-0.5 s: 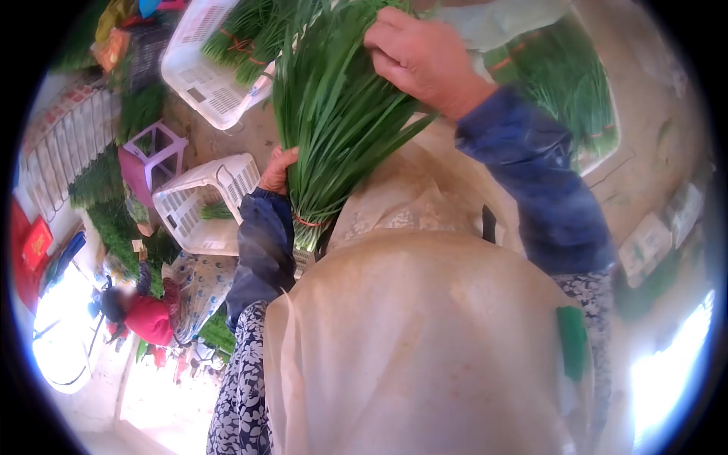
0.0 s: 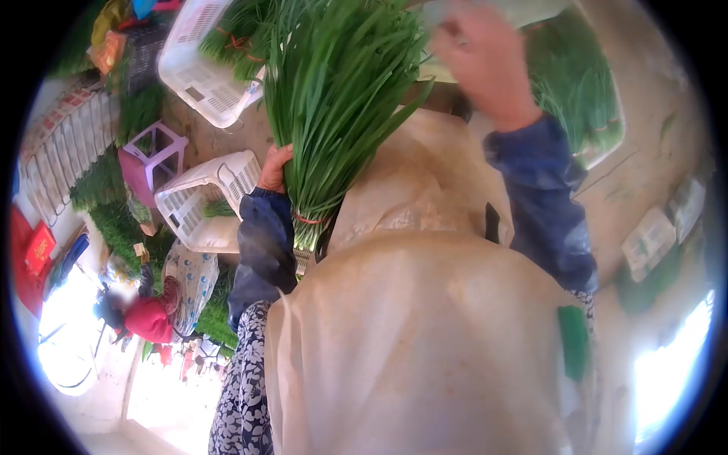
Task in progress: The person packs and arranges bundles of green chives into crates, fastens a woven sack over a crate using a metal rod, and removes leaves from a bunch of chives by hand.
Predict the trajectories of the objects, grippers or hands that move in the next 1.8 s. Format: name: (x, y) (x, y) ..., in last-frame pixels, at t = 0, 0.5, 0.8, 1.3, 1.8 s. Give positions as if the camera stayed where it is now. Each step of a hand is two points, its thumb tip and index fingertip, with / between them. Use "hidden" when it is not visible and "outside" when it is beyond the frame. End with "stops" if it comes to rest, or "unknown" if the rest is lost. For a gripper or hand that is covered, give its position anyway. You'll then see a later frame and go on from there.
left hand: (294, 147)/(305, 134) (298, 149)/(310, 140) (296, 138)/(308, 130) (304, 131)/(311, 127) (294, 142)/(304, 136)
right hand: (444, 38)/(439, 10) (350, 51)/(356, 42) (452, 6)/(448, 3) (343, 80)/(340, 71) (409, 31)/(411, 26)

